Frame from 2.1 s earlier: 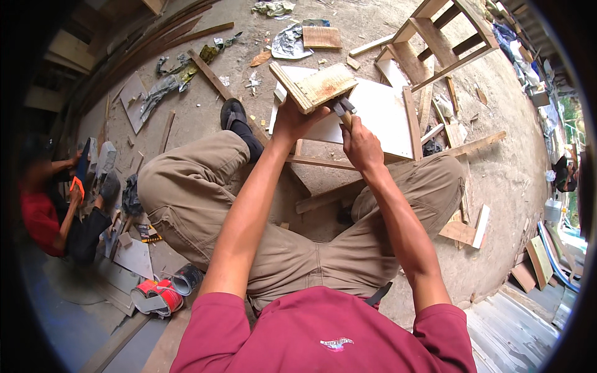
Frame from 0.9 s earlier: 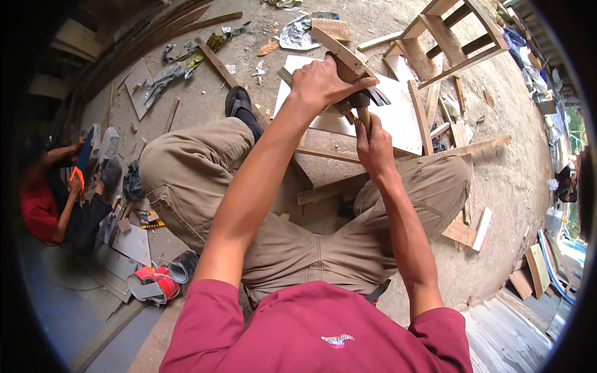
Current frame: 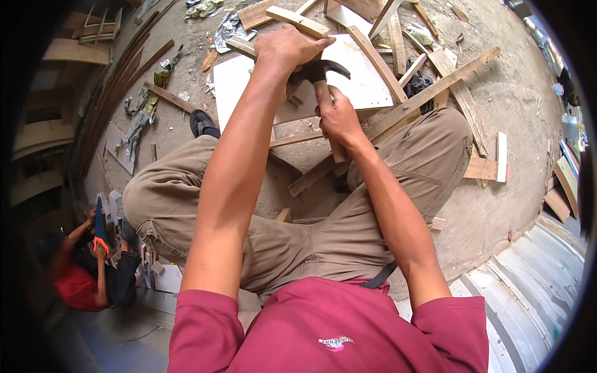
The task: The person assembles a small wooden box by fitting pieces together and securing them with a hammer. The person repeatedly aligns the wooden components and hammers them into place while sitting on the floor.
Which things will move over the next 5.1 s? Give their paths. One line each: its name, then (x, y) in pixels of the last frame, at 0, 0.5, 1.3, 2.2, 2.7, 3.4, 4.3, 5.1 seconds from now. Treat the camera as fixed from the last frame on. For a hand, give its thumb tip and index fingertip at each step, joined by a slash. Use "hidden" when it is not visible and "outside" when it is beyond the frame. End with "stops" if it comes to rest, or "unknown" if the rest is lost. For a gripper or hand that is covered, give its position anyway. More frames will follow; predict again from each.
small wooden box with legs: (291, 42) (287, 43) (283, 46) (293, 55) (296, 50) (294, 54) (296, 60) (243, 88)
claw hammer with wooden handle: (322, 90) (322, 85) (306, 99) (298, 101) (303, 99) (307, 92) (310, 102) (337, 69)
left hand: (337, 47)/(289, 46) (330, 50)/(282, 47) (333, 41)/(296, 54) (313, 25)/(292, 38) (315, 24)/(294, 37) (320, 29)/(307, 42) (334, 62)/(307, 54) (218, 113)/(224, 88)
right hand: (316, 94)/(318, 95) (318, 84)/(316, 91) (305, 111)/(310, 96) (301, 113)/(306, 93) (303, 115)/(310, 92) (302, 99)/(303, 101) (310, 112)/(314, 101) (331, 83)/(337, 76)

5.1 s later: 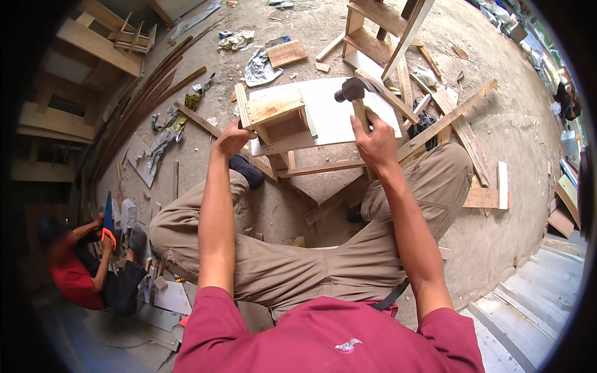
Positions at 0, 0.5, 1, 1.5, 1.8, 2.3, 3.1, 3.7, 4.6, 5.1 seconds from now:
small wooden box with legs: (275, 117) (275, 121) (280, 115) (284, 104) (289, 107) (296, 118) (301, 121) (248, 114) (305, 114) (298, 120)
claw hammer with wooden handle: (358, 105) (321, 96) (348, 110) (368, 93) (360, 83) (305, 79) (301, 80) (356, 90) (347, 98) (347, 98)
left hand: (252, 135)/(259, 114) (252, 143)/(255, 122) (278, 121)/(247, 67) (282, 127)/(262, 87) (301, 129)/(265, 111) (281, 61)/(279, 62) (299, 70)/(284, 90) (229, 103)/(246, 105) (262, 102)/(274, 101) (250, 97)/(263, 95)
right hand: (353, 116)/(357, 111) (321, 115)/(326, 104) (343, 119)/(344, 122) (358, 109)/(355, 113) (361, 105)/(358, 108) (336, 104)/(344, 87) (340, 96)/(344, 83) (358, 106)/(363, 95) (335, 97)/(331, 96) (314, 114)/(328, 102)

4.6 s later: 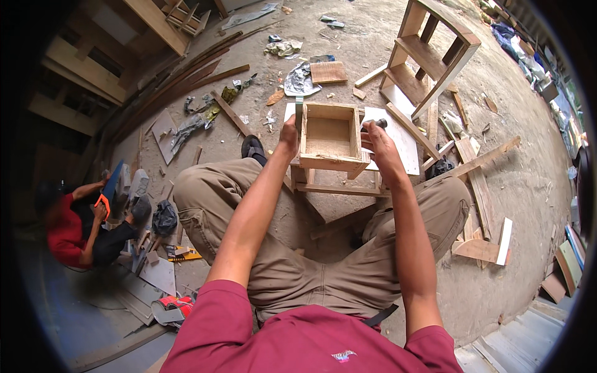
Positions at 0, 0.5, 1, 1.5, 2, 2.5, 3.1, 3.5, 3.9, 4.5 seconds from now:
small wooden box with legs: (330, 135) (322, 139) (324, 162) (326, 157) (321, 135) (325, 119) (328, 116) (328, 116) (326, 117) (316, 123)
claw hammer with wooden handle: (379, 126) (379, 126) (369, 137) (363, 137) hidden hidden (366, 132) (382, 126) (307, 80) (276, 64)
left hand: (292, 114)/(304, 116) (282, 107)/(294, 107) (304, 150)/(301, 125) (306, 134)/(305, 123) (298, 109)/(292, 111) (292, 101)/(290, 100) (285, 127)/(280, 115) (288, 117)/(283, 102) (290, 83)/(305, 85) (287, 87)/(302, 90)
right hand: (362, 126)/(358, 123) (339, 138)/(354, 129) (373, 165)/(389, 155) (372, 152)/(383, 142) (340, 129)/(352, 131) (334, 110)/(355, 117) (370, 159)/(386, 136) (386, 134)/(395, 138) (343, 104)/(350, 104) (316, 101)/(322, 98)

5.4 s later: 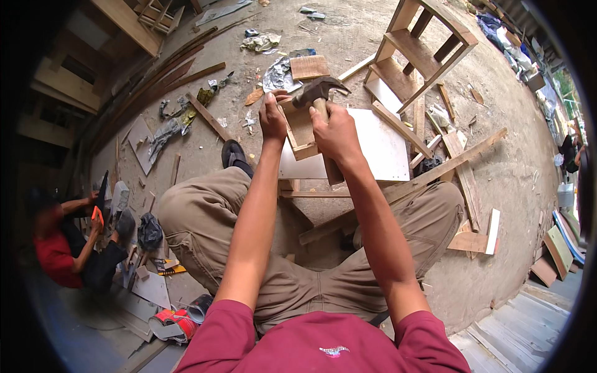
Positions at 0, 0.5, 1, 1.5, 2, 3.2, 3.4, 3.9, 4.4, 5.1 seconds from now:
small wooden box with legs: (301, 129) (301, 128) (306, 121) (314, 122) (314, 120) (311, 121) (308, 122) (312, 123) (307, 126) (310, 130)
claw hammer with wooden handle: (319, 104) (316, 110) (312, 109) (309, 117) (312, 100) (316, 93) (304, 103) (332, 99) (327, 107) (339, 103)
left hand: (268, 95)/(284, 91) (265, 94)/(284, 93) (268, 111)/(287, 103) (298, 118)/(292, 100) (308, 116)/(292, 97) (302, 120)/(290, 102) (300, 119)/(291, 103) stops
right hand: (313, 111)/(316, 117) (305, 117)/(311, 120) (312, 116)/(321, 109) (315, 120)/(325, 113) (317, 111)/(324, 101) (320, 104)/(325, 99) (308, 115)/(315, 109) (324, 105)/(328, 106) (313, 112)/(319, 116) (322, 107)/(328, 104)

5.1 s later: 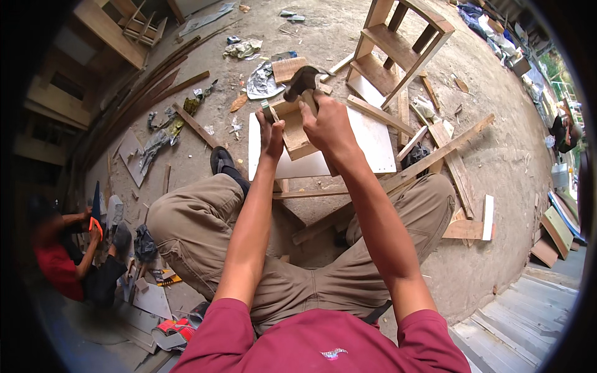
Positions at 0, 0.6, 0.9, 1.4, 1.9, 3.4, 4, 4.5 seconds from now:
small wooden box with legs: (294, 129) (296, 126) (311, 120) (308, 121) (308, 124) (310, 129) (301, 136) (299, 138)
claw hammer with wooden handle: (308, 96) (306, 104) (384, 101) (363, 136) stops
left hand: (282, 122)/(275, 106) (283, 117)/(276, 106) (274, 119)/(273, 106) (274, 119)/(273, 110) (276, 125)/(271, 116) (285, 121)/(272, 112) (267, 115)/(268, 122) (365, 108)/(366, 108)
right hand: (302, 104)/(308, 101) (305, 114)/(313, 111) (378, 111)/(381, 101) (361, 149)/(370, 132) (323, 130)/(345, 112) (350, 113)/(345, 117) (323, 122)/(333, 110) (386, 128)/(395, 122)

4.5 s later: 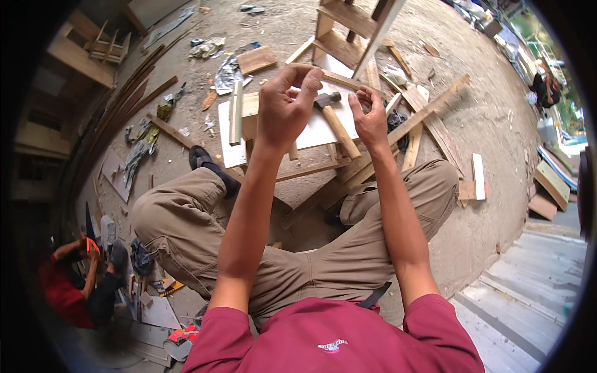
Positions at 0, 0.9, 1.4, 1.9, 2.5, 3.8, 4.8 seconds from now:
small wooden box with legs: (252, 114) (252, 114) (252, 114) (252, 114) (252, 114) (269, 115) (270, 118)
claw hammer with wooden handle: (331, 116) (331, 116) (331, 116) (331, 116) hidden (334, 109) (336, 104)
small metal nail: hidden hidden hidden (391, 75) (253, 105) (236, 106) (239, 106)
left hand: (318, 72)/(321, 74) (395, 123)/(391, 123) (394, 123)/(392, 121) (357, 110)/(352, 103) (253, 111)/(252, 102) (239, 107)/(239, 104) (240, 107)/(238, 103)
right hand: (351, 96)/(361, 90) (399, 123)/(400, 122) (396, 119)/(407, 118) (389, 74)/(392, 76) (275, 101)/(266, 110) (328, 117)/(340, 111) (333, 107)/(342, 106)

